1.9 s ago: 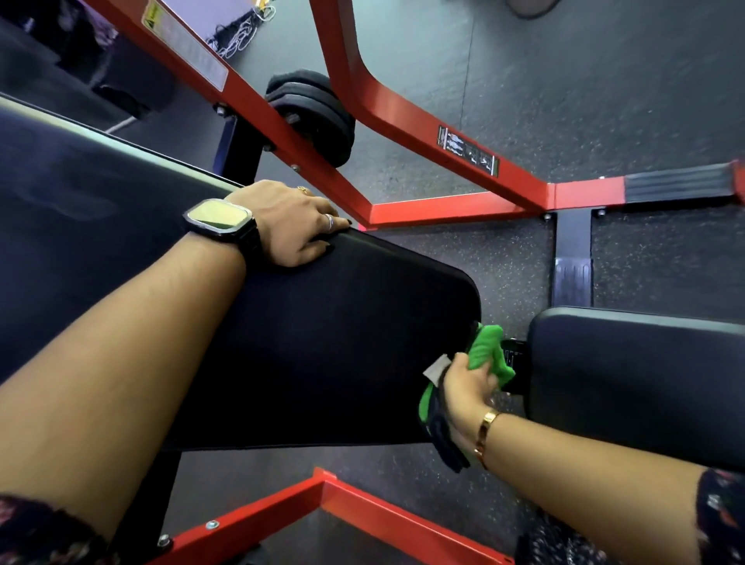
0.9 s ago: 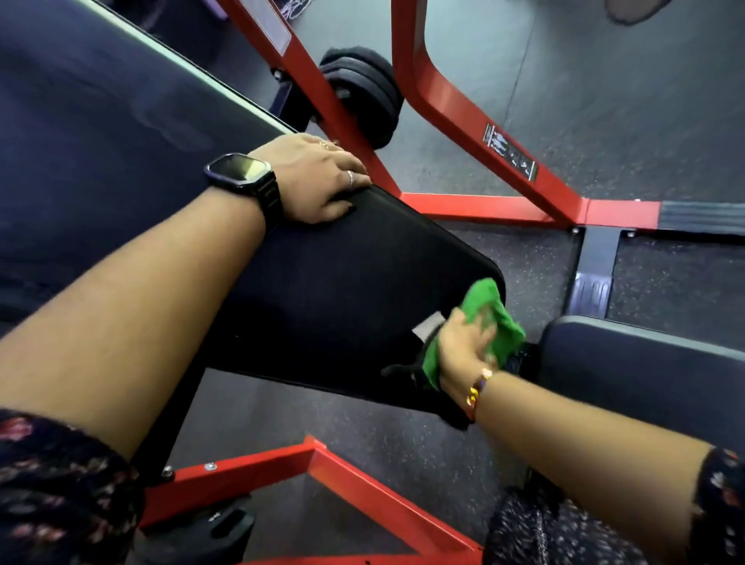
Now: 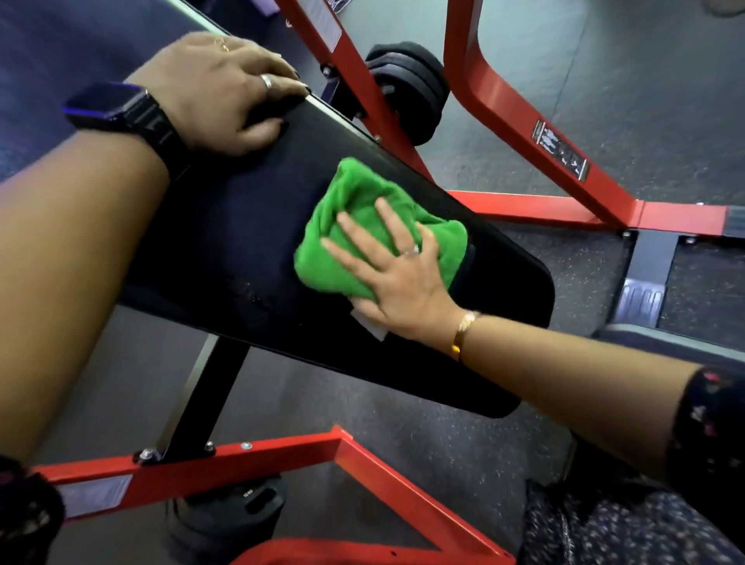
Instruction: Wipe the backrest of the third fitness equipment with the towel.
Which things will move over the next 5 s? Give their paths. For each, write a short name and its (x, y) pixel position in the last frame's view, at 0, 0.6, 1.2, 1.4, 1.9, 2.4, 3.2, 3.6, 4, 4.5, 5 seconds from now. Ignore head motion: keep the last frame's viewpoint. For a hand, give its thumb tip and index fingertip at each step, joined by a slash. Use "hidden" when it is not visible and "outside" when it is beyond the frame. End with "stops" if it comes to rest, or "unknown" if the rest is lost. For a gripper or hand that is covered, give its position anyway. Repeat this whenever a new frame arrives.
green towel: (375, 233) (350, 266) (394, 291) (389, 169) (362, 140) (359, 126) (263, 102) (167, 86) (63, 61) outside outside
left hand: (284, 117)/(304, 77) (286, 117)/(305, 77) (285, 113)/(304, 78) (283, 110)/(303, 79) (283, 107)/(300, 80) (274, 110)/(292, 85) outside outside outside outside outside
right hand: (360, 307)/(337, 256) (350, 320)/(310, 275) (389, 322)/(351, 290) (361, 206)/(345, 143) (336, 178)/(326, 120) (329, 162)/(319, 96) (231, 153)/(181, 79) (167, 143)/(87, 76) (74, 130)/outside outside outside

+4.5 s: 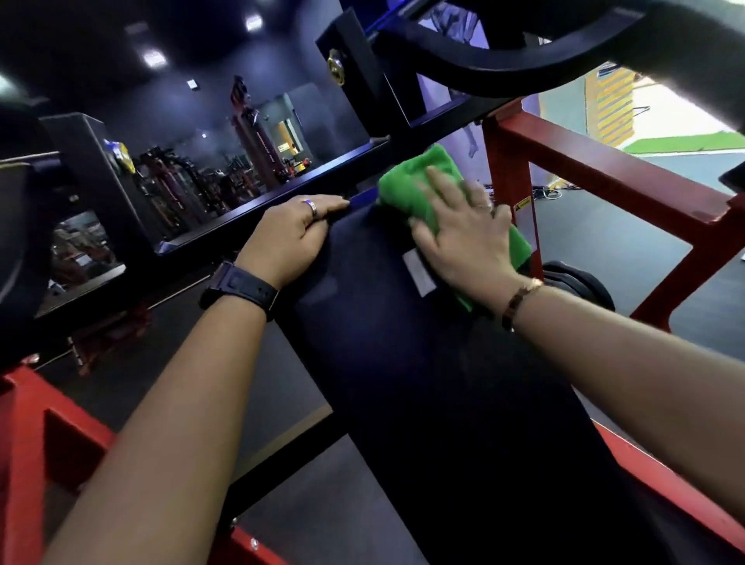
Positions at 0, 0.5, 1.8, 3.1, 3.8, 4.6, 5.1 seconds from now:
green towel: (448, 215) (428, 222) (420, 436) (462, 517) (444, 504) (490, 554) outside
left hand: (318, 220)/(345, 202) (281, 253)/(296, 226) (279, 261)/(284, 234) (354, 357)/(336, 318) (356, 365)/(323, 331) (392, 431)/(343, 406) (394, 435)/(345, 409)
right hand: (415, 217)/(420, 174) (380, 240)/(378, 187) (405, 482)/(364, 447) outside/(407, 544) (411, 561)/(385, 526) outside outside

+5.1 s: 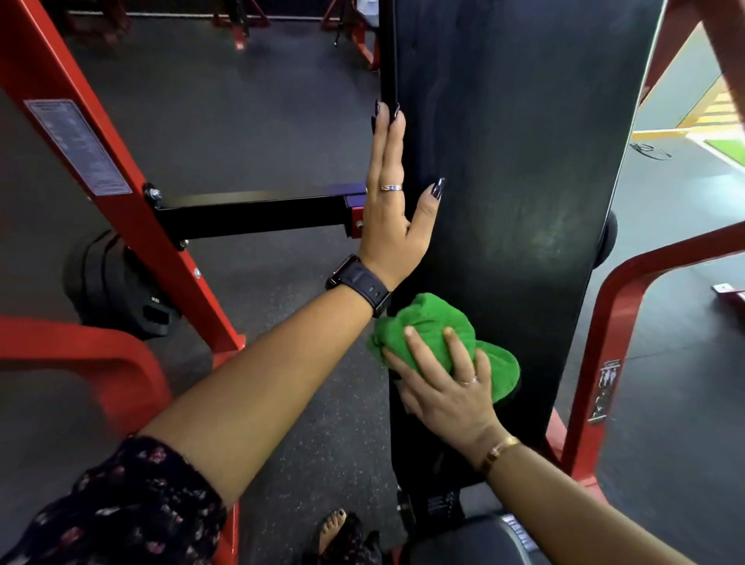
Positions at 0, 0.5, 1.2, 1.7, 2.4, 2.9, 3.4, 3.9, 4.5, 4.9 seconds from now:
green towel: (442, 347) (434, 347) (425, 426) (416, 464) (516, 457) (553, 289) (572, 60) outside outside (635, 151)
left hand: (431, 182)/(392, 130) (429, 184)/(386, 131) (422, 254)/(379, 211) (421, 264)/(380, 224) (430, 205)/(401, 149) (448, 15)/outside (447, 8)/outside outside outside outside
right hand: (399, 380)/(388, 350) (382, 367)/(373, 340) (394, 451)/(381, 431) (414, 478)/(405, 467) (549, 473)/(545, 467) (556, 320)/(519, 326) (506, 111)/(509, 40) outside outside (646, 114)/(667, 88)

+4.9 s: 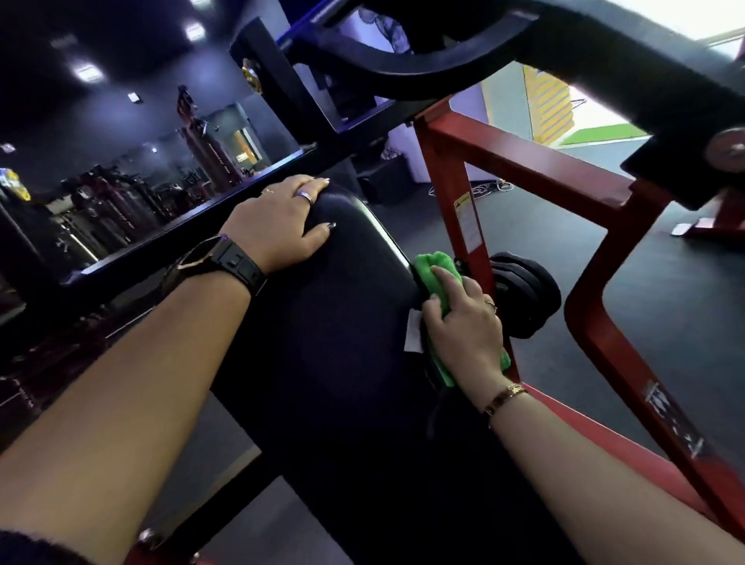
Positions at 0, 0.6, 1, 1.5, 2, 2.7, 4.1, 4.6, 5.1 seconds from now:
green towel: (452, 315) (561, 467) (505, 398) (565, 491) (587, 504) outside (341, 287) (365, 457) (350, 345)
left hand: (330, 225)/(323, 177) (328, 222)/(321, 176) (328, 221)/(323, 174) (418, 285)/(413, 269) (504, 402)/(491, 380) (510, 413)/(498, 383) (240, 254)/(261, 219) (229, 261)/(250, 222) (307, 333)/(325, 312)
right hand: (434, 296)/(438, 265) (543, 446)/(547, 413) (477, 378)/(489, 347) (533, 467)/(541, 432) (567, 487)/(563, 448) (604, 563)/(631, 533) (301, 329)/(282, 269) (375, 514)/(334, 501) (346, 363)/(358, 274)

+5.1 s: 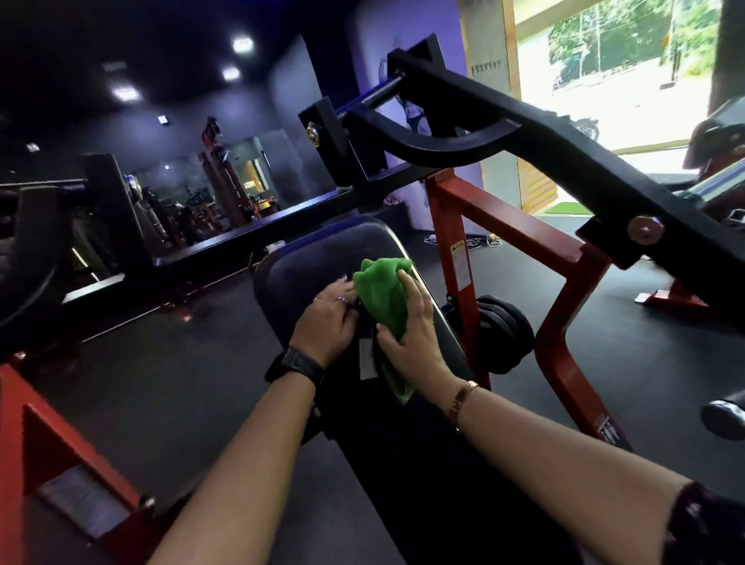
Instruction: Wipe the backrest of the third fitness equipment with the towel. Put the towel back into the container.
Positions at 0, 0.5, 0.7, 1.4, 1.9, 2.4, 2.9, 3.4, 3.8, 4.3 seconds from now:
green towel: (387, 317) (415, 340) (432, 351) (590, 469) outside hidden hidden hidden outside outside
left hand: (357, 308)/(366, 300) (403, 302)/(395, 288) (409, 303)/(405, 289) (522, 359)/(514, 353) outside unknown
right hand: (382, 330)/(398, 272) (439, 317)/(434, 289) (443, 306)/(459, 284) (656, 372)/(643, 360) outside unknown

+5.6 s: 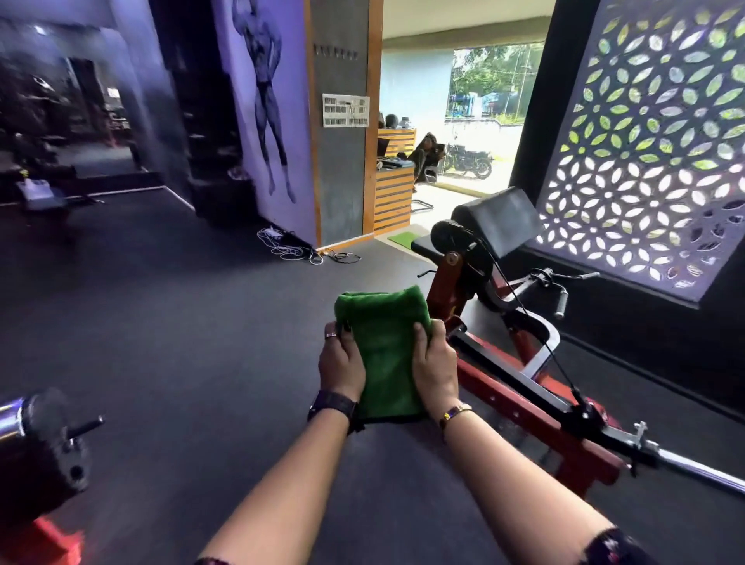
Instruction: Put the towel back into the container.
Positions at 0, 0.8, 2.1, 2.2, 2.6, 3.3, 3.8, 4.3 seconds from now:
green towel: (385, 353) (342, 244) (167, 176) (159, 177) (105, 168) (70, 154) (40, 155) (18, 152)
left hand: (342, 325)/(342, 324) (309, 231)/(309, 234) (144, 165)/(146, 170) (135, 166)/(136, 171) (81, 160)/(81, 163) (49, 149)/(49, 151) (18, 149)/(19, 151) outside/(0, 150)
right hand: (418, 321)/(423, 328) (354, 221)/(357, 229) (177, 169)/(179, 170) (167, 168)/(169, 170) (114, 157)/(116, 160) (80, 146)/(82, 151) (48, 146)/(51, 150) (27, 145)/(30, 149)

